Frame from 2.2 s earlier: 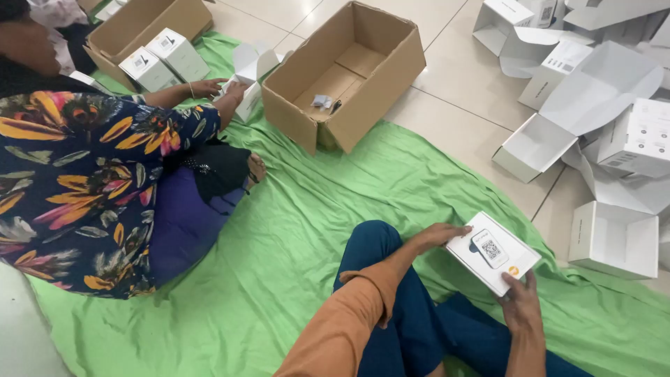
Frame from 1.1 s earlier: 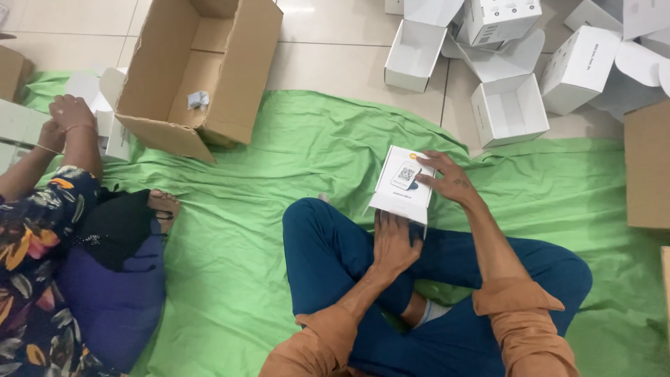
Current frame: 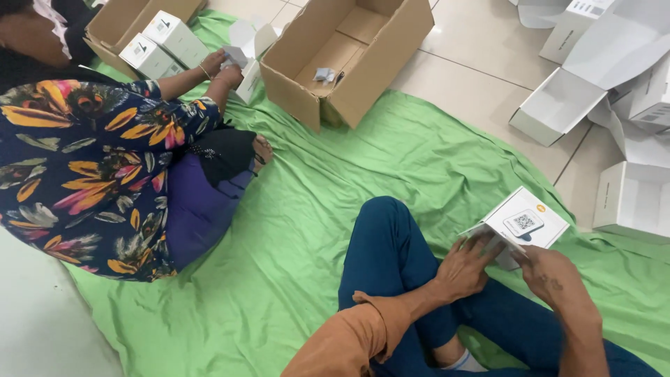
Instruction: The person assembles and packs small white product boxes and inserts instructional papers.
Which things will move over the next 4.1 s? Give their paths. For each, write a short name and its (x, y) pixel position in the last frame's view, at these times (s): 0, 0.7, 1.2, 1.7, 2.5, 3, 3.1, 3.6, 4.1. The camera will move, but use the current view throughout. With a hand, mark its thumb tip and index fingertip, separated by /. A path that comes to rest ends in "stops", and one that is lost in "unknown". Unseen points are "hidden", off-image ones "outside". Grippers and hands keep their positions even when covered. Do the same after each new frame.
white product box with QR picture: (521, 227) (533, 237) (531, 231) (521, 221) (524, 223) (510, 223) (507, 221) (505, 227) (505, 226)
white cardboard insert with round hole: hidden hidden hidden hidden (513, 234) (497, 227) (494, 225) (559, 246) (555, 248)
left hand: (483, 274)/(502, 241) (512, 254)/(505, 216) (499, 247)/(497, 219) (489, 231)/(493, 224) (494, 242)/(502, 214) (475, 235)/(506, 205) (481, 228)/(501, 197) (490, 222)/(496, 197) (491, 255)/(513, 218)
right hand: (521, 262)/(520, 253) (527, 264)/(530, 260) (528, 265)/(530, 260) (524, 258)/(518, 245) (584, 186)/(609, 163) (497, 251)/(515, 211) (496, 251)/(515, 216) (531, 261)/(584, 248) (529, 261)/(571, 251)

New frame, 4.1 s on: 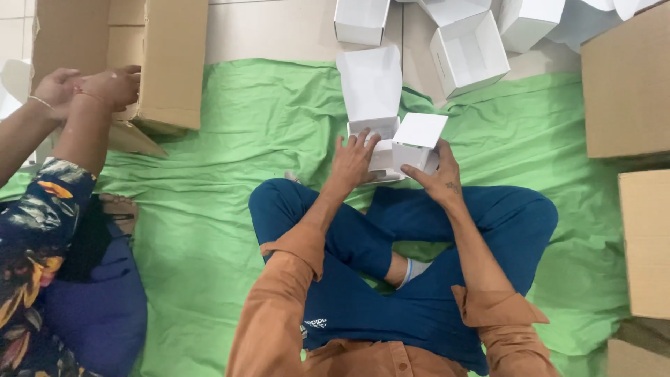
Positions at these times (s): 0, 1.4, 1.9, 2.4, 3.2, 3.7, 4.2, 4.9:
white product box with QR picture: (375, 147) (496, 200) (496, 200) (496, 200) (496, 200) (381, 152) (380, 156) (383, 140)
white cardboard insert with round hole: (418, 143) outside outside outside stops
white slotted cardboard insert: (381, 155) outside outside outside hidden hidden hidden hidden
instruction papers: hidden (523, 212) (523, 212) (523, 212) (523, 212) (376, 159) (375, 157) (436, 160)
left hand: (379, 177)/(377, 135) outside outside outside (491, 118)/(485, 110) (364, 152)/(370, 143) (359, 148)/(365, 141) (425, 155)/(425, 138)
right hand: (405, 169)/(430, 138) (667, 316)/outside outside outside (648, 246)/outside (374, 155)/(377, 143) (370, 178)/(382, 145) (415, 160)/(430, 143)

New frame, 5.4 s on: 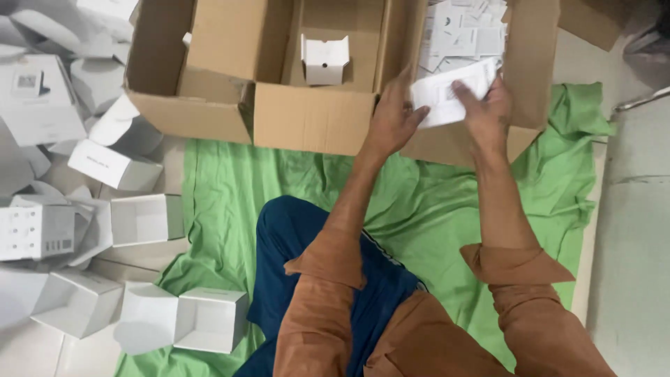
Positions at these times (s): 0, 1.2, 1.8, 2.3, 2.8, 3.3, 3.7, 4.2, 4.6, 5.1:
white product box with QR picture: (209, 320) (222, 322) (237, 324) (225, 317) (213, 322) (218, 322) (221, 323) (223, 313) (118, 230) hidden
left hand: (425, 112)/(413, 78) (142, 370)/(132, 361) outside/(174, 366) (191, 359)/(175, 361) outside (203, 375)/outside outside (211, 359)/(173, 365) (147, 305)/(89, 312) (218, 343)/(194, 345)
right hand: (456, 84)/(466, 70) (141, 320)/(146, 320) (233, 300)/(187, 328) (209, 324)/(191, 321) (203, 323)/(171, 321) (197, 330)/(171, 323) (205, 329)/(166, 329) (222, 324)/(177, 324) (122, 254)/(57, 238) (207, 282)/(173, 262)

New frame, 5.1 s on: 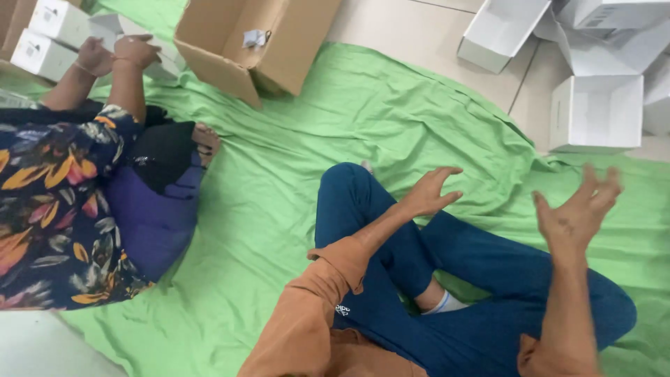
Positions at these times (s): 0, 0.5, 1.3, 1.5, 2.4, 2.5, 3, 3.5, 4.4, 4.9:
white product box with QR picture: (155, 61) (155, 61) (155, 61) (155, 61) (155, 61) (155, 61) (155, 61) (155, 61) (311, 170) (492, 131)
left hand: (459, 194)/(459, 167) (440, 191)/(437, 168) (427, 164)/(420, 154) (416, 157)/(409, 146) (257, 195)/(263, 192) (258, 192)/(265, 190) (320, 191)/(329, 189) (324, 186)/(337, 184) (277, 170)/(285, 171) (475, 137)/(455, 123)
right hand: (537, 196)/(589, 172) (496, 210)/(527, 188) (458, 199)/(472, 181) (434, 190)/(448, 175) (282, 176)/(289, 157) (275, 182)/(280, 163) (338, 168)/(344, 171) (352, 166)/(355, 170) (319, 190)/(304, 137) (513, 152)/(530, 139)

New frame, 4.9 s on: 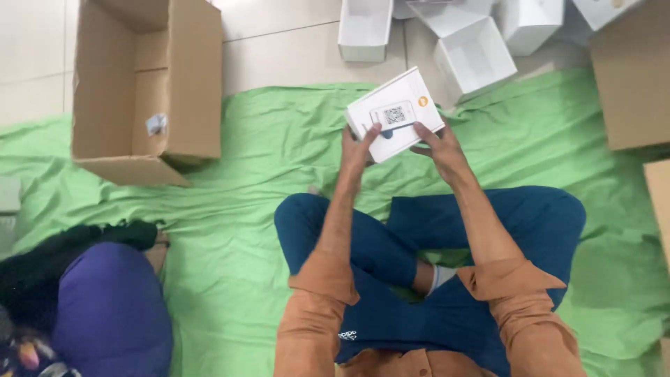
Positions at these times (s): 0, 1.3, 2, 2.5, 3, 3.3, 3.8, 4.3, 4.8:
white product box with QR picture: (395, 114) (404, 142) (404, 153) (418, 147) (420, 148) (409, 146) (407, 146) (400, 158) (406, 160)
left hand: (378, 128)/(358, 121) (415, 211)/(398, 186) (391, 172)/(354, 164) (401, 173)/(385, 157) (394, 165)/(381, 152) (397, 167)/(381, 154) (394, 172)/(372, 160) (388, 167)/(367, 162) (383, 173)/(372, 168)
right hand: (414, 128)/(425, 110) (422, 199)/(410, 174) (439, 172)/(430, 162) (438, 180)/(429, 169) (433, 180)/(423, 171) (430, 177)/(417, 167) (425, 173)/(418, 165) (435, 176)/(424, 153) (416, 187)/(408, 160)

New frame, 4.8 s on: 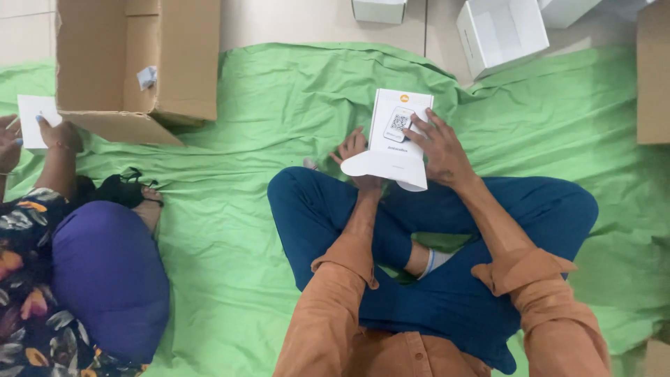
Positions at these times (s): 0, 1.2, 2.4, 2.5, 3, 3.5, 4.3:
white product box with QR picture: (400, 130) (400, 134) (401, 143) (400, 143) (406, 145) (403, 137) (403, 137)
white cardboard insert with round hole: hidden (408, 142) (392, 156) (392, 159) (402, 162) (413, 161) (661, 314)
white slotted cardboard insert: hidden (398, 114) (403, 127) (402, 132) (415, 125) (400, 100) outside
left hand: (377, 143)/(367, 138) (406, 152)/(399, 125) (390, 133)/(395, 120) (385, 145)/(395, 128) (391, 127)/(396, 121) (382, 114)/(389, 89) outside
right hand: (410, 161)/(404, 130) (441, 13)/(450, 19) (400, 160)/(406, 143) (404, 160)/(408, 147) (412, 154)/(415, 148) (429, 183)/(421, 175) (639, 332)/(643, 334)

